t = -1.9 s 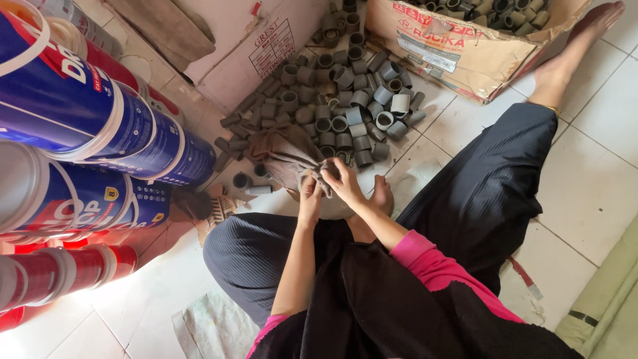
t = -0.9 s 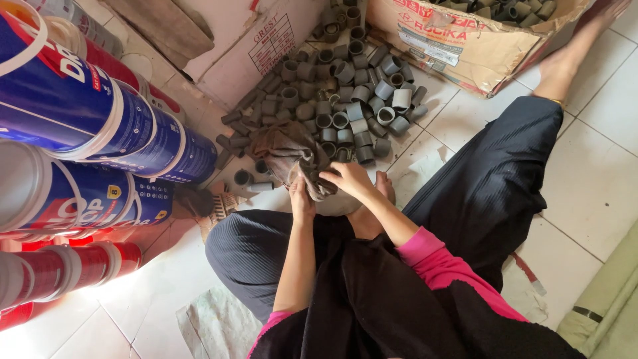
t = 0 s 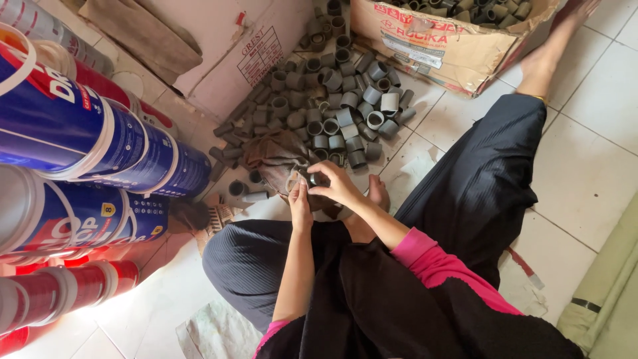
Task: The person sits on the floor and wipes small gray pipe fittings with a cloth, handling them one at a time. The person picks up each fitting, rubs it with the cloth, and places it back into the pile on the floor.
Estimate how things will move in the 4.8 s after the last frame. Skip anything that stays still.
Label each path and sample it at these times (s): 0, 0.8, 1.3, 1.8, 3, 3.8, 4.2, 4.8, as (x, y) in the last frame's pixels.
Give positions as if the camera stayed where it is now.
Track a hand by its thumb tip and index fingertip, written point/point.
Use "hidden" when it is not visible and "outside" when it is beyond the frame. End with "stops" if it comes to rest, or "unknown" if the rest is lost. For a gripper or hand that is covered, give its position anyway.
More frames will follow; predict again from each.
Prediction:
brown wiping cloth: (279, 160) (281, 162) (285, 169) (283, 168) (254, 173) (220, 121) (262, 138) (253, 145)
small gray pipe fitting: (316, 179) (318, 177) (422, 85) hidden hidden hidden hidden hidden
left hand: (301, 178)/(308, 184) (303, 178)/(310, 185) (298, 183)/(304, 184) (300, 184)/(305, 185) (250, 176)/(257, 176) (216, 122)/(215, 111) (246, 159)/(244, 161) (226, 177)/(227, 174)
right hand: (307, 192)/(307, 170) (311, 186)/(312, 172) (410, 91)/(417, 75) (383, 109)/(379, 94) (307, 147)/(311, 142) (317, 144)/(320, 141) (344, 137)/(349, 135) (352, 148)/(357, 147)

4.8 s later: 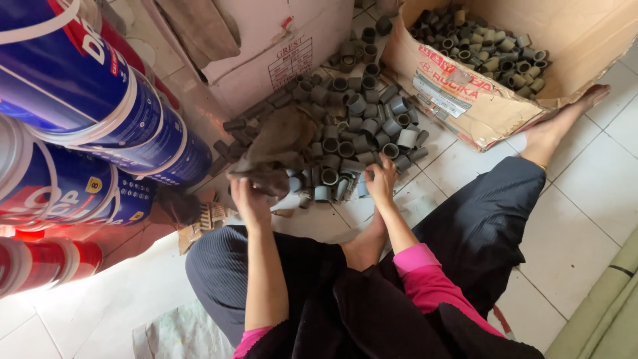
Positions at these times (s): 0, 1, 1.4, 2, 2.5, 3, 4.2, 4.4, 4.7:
brown wiping cloth: (277, 150) (270, 144) (277, 149) (290, 162) (298, 173) (296, 173) (289, 177) stops
pale gray-green pipe fitting: hidden hidden (370, 134) (381, 173) (384, 167) (378, 169) (323, 197) stops
left hand: (242, 176)/(243, 173) (250, 148)/(258, 148) (261, 158)/(262, 150) (287, 168)/(293, 160) (313, 189)/(319, 186) (318, 193)/(321, 197) (315, 189)/(319, 202) stops
right hand: (364, 172)/(370, 172) (335, 105)/(336, 105) (368, 133)/(372, 132) (381, 171)/(388, 159) (379, 174)/(386, 158) (376, 173)/(378, 162) (325, 202)/(320, 195) (323, 194)/(326, 180) (322, 200)/(320, 185)

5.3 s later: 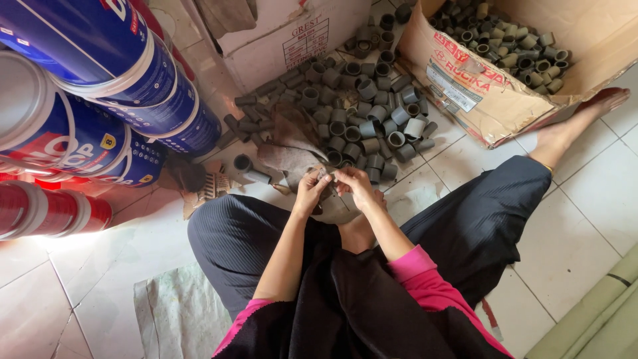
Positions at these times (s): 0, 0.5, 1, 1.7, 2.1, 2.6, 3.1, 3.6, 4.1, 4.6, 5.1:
brown wiping cloth: (296, 152) (293, 151) (295, 152) (292, 152) (294, 153) (291, 155) (291, 149) (283, 147) (297, 157) (342, 144) (390, 187)
pale gray-green pipe fitting: (329, 177) (325, 174) (328, 176) (325, 179) (332, 181) (317, 173) (303, 172) (262, 135) (303, 149) (348, 142) (390, 184)
left hand: (335, 174)/(332, 181) (310, 163)/(316, 170) (331, 181)/(330, 185) (322, 171)/(319, 180) (331, 179)/(321, 182) (307, 163)/(311, 168) (296, 154)/(300, 163) (245, 125)/(256, 125) (302, 147)/(306, 155) (333, 133)/(343, 148) (383, 183)/(385, 188)
right hand: (335, 172)/(336, 177) (329, 180)/(328, 170) (339, 173)/(330, 174) (330, 186)/(325, 178) (332, 185)/(329, 174) (328, 187)/(329, 166) (317, 166)/(309, 131) (311, 123)/(306, 115) (302, 152)/(310, 136) (357, 147)/(359, 133) (399, 195)/(410, 177)

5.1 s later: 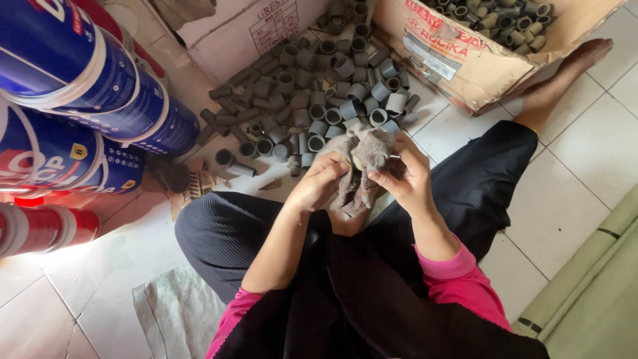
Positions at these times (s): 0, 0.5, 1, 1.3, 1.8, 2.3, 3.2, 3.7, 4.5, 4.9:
brown wiping cloth: (357, 165) (351, 194) (346, 191) (348, 191) (349, 193) (351, 189) (338, 129) (334, 129) (327, 131) (330, 135)
pale gray-green pipe fitting: (357, 162) hidden hidden hidden hidden hidden (347, 136) (338, 139) (332, 147) (336, 148)
left hand: (350, 161)/(353, 166) (343, 171)/(342, 177) (330, 162)/(336, 166) (340, 172)/(340, 177) (340, 176)/(337, 181) (333, 167)/(333, 174) (341, 136)/(339, 139) (335, 138)/(334, 146) (324, 147)/(324, 157) (330, 150)/(334, 163)
right hand: (365, 172)/(375, 152) (343, 176)/(350, 161) (336, 170)/(337, 161) (337, 169)/(340, 162) (344, 168)/(342, 164) (361, 151)/(356, 146) (344, 143)/(348, 119) (345, 142)/(336, 132) (336, 153)/(331, 140) (339, 149)/(338, 140)

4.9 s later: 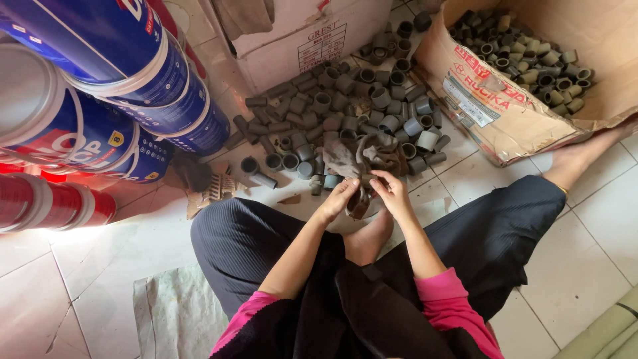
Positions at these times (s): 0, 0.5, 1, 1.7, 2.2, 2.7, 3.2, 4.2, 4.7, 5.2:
brown wiping cloth: (361, 165) (365, 161) (361, 163) (362, 166) (360, 157) (355, 155) (346, 150) (337, 146) (357, 146) (368, 152)
pale gray-green pipe fitting: (367, 179) (368, 183) (385, 169) (402, 165) (571, 79) hidden hidden hidden hidden hidden
small blue-gray pipe fitting: hidden hidden hidden hidden hidden hidden hidden hidden (427, 113) (446, 166)
left hand: (358, 179)/(360, 192) (363, 180)/(360, 192) (349, 171)/(348, 179) (339, 168)/(345, 173) (311, 148)/(316, 138) (308, 152)/(308, 137) (318, 147)/(318, 133) (319, 148)/(320, 140) (324, 150)/(325, 143) (328, 158)/(330, 148)
right hand: (370, 181)/(370, 172) (366, 187)/(364, 179) (382, 174)/(391, 160) (409, 165)/(409, 161) (561, 94)/(600, 80) (402, 113)/(403, 104) (368, 95)/(372, 77) (348, 64)/(352, 60) (416, 112)/(421, 110) (440, 171)/(450, 158)

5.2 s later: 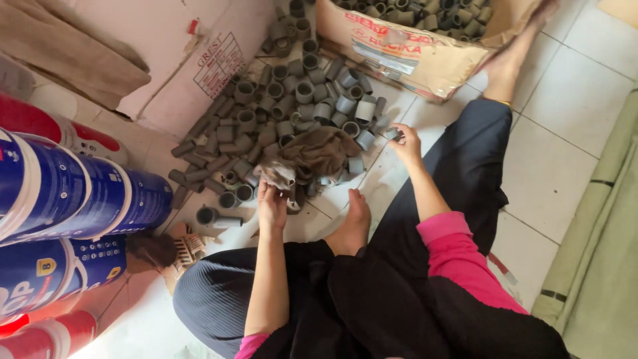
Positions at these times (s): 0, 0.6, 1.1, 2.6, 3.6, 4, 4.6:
brown wiping cloth: (311, 160) (310, 169) (305, 171) (314, 175) (305, 183) (311, 192) (315, 193)
small blue-gray pipe fitting: (393, 134) (398, 139) (323, 190) (310, 201) hidden hidden hidden
left hand: (275, 183)/(272, 174) (289, 194)/(287, 184) (304, 202)/(302, 198) (307, 201)/(309, 207) (275, 199)/(279, 204) (284, 197)/(293, 195) (290, 197)/(299, 203)
right hand: (390, 141)/(393, 124) (396, 144)/(402, 132) (324, 196)/(322, 178) (308, 191)/(314, 195) (315, 168)/(316, 162) (290, 195)/(288, 186) (294, 197)/(291, 189)

